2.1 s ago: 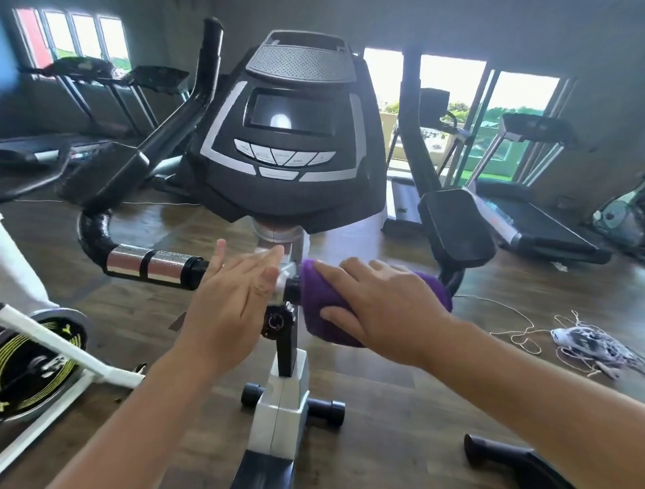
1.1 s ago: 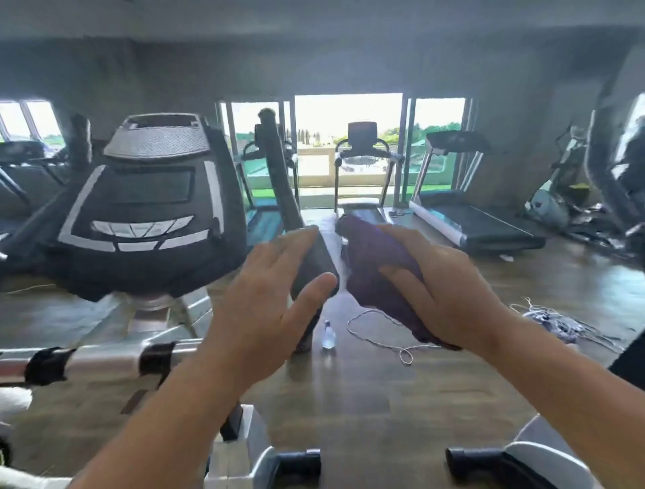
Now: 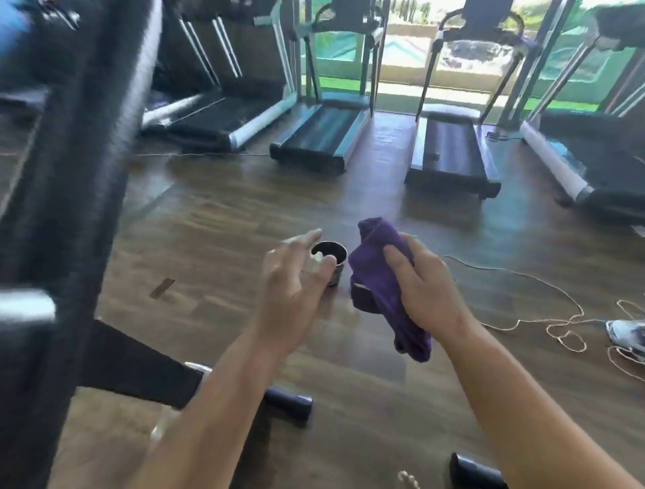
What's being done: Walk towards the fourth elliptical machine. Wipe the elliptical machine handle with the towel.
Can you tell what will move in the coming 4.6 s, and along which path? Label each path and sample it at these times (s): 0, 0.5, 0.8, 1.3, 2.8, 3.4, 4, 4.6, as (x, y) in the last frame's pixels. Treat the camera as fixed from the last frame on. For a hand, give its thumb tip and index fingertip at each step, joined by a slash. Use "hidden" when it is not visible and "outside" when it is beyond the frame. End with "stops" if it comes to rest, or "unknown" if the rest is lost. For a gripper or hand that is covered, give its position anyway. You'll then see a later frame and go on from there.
purple towel: (385, 282) (323, 172) (267, 151) (137, 119) hidden hidden outside outside
left hand: (328, 259)/(321, 231) (290, 156)/(277, 152) (241, 135)/(230, 132) (101, 102)/(83, 105) unknown
right hand: (390, 248)/(379, 238) (317, 144)/(307, 147) (258, 127)/(250, 133) (120, 97)/(129, 111) unknown

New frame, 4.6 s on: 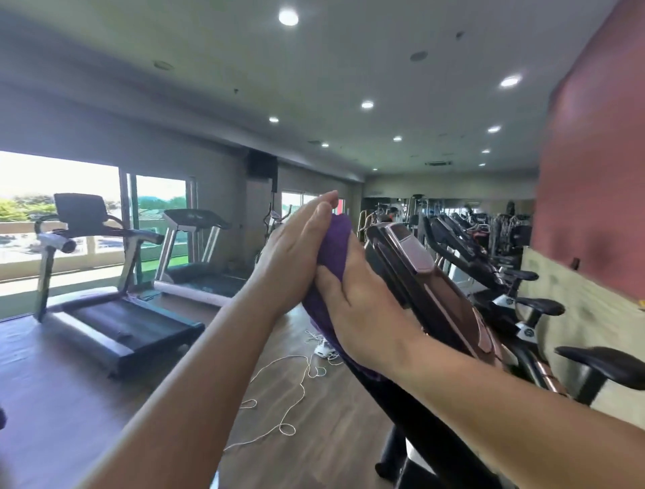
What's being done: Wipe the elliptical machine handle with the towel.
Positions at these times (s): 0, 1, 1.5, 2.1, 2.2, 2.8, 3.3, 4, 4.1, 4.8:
purple towel: (324, 282) (326, 295) (331, 305) (327, 311) (323, 311) (330, 325) (327, 326) (343, 354) (334, 336) (379, 397)
left hand: (325, 202)/(343, 194) (310, 195)/(340, 186) (316, 199)/(339, 187) (320, 203)/(339, 188) (324, 207)/(338, 188) (331, 209)/(342, 193) (330, 213)/(342, 195) (328, 238)/(322, 194) (318, 233)/(321, 195) (337, 313)/(334, 263)
right hand: (313, 262)/(329, 221) (315, 299)/(340, 236) (335, 219)/(319, 237) (318, 240)/(323, 203) (316, 245)/(325, 201) (318, 288)/(327, 254) (318, 288)/(324, 251) (330, 295)/(334, 285) (314, 246)/(323, 234) (327, 332)/(341, 323)

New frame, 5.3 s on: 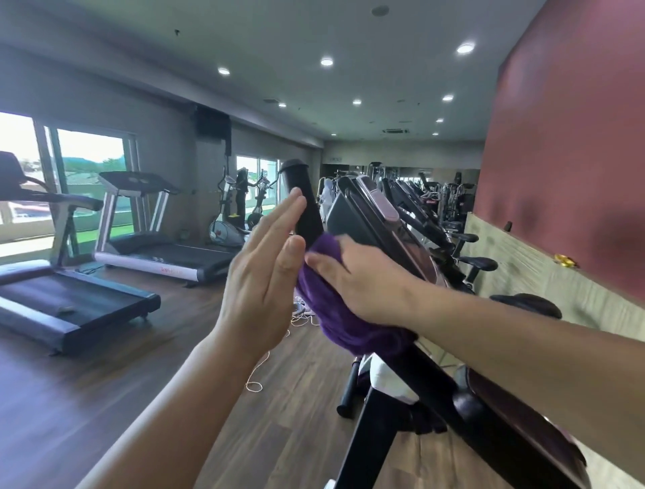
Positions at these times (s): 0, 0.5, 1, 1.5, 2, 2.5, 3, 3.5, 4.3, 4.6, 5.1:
purple towel: (341, 311) (346, 323) (478, 322) (493, 426) (473, 420) (498, 436) (544, 464) (561, 454) (610, 359) (573, 432) (554, 428)
left hand: (291, 232)/(298, 198) (323, 233)/(322, 197) (404, 277)/(408, 297) (434, 308)/(434, 325) (449, 301)/(439, 324) (442, 292)/(447, 306) (446, 295)/(449, 314) (491, 321)/(477, 319) (625, 406)/(559, 408) (631, 408)/(574, 410) (628, 410)/(580, 415)
right hand: (307, 251)/(314, 263) (308, 291)/(327, 251) (479, 305)/(471, 312) (458, 385)/(430, 336) (456, 398)/(433, 325) (487, 437)/(452, 354) (526, 454)/(490, 377) (559, 439)/(521, 391) outside/(617, 344) (556, 413)/(529, 410) (537, 401)/(516, 393)

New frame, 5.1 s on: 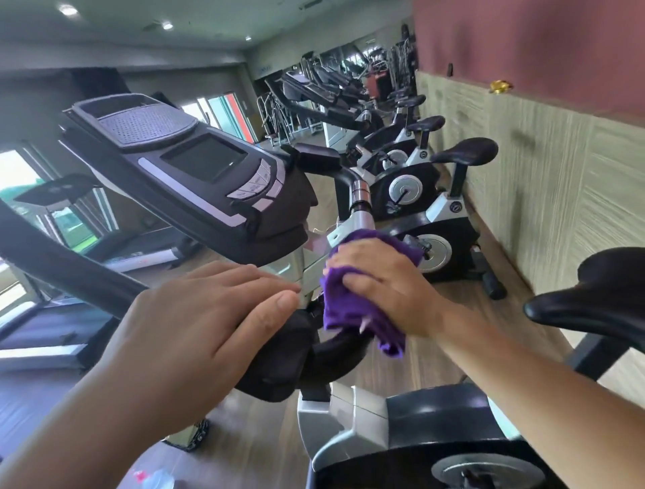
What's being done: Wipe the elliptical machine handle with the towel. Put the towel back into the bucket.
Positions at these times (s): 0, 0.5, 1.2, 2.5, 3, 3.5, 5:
purple towel: (365, 294) (359, 283) (355, 332) (363, 308) (329, 382) (241, 357) outside
left hand: (290, 284)/(310, 292) (290, 283)/(309, 293) (278, 284)/(304, 297) (278, 273)/(303, 275) (270, 283)/(305, 275) (113, 299)/(195, 237) outside
right hand: (343, 277)/(330, 275) (346, 265)/(332, 261) (340, 308)/(322, 307) (329, 272)/(317, 283) (333, 341)/(319, 314) (232, 276)/(213, 260) outside

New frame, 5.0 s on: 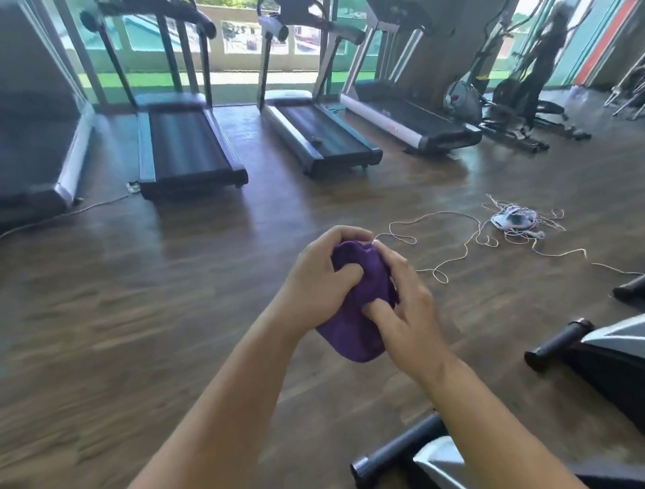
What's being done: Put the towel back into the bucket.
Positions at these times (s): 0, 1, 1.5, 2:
purple towel: (357, 300) (354, 207) (375, 229) (360, 268)
left hand: (350, 275)/(373, 241) (349, 194)/(365, 177) (369, 221)/(374, 213) (354, 256)/(358, 254)
right hand: (374, 306)/(371, 246) (363, 211)/(364, 192) (384, 235)/(386, 240) (369, 269)/(370, 273)

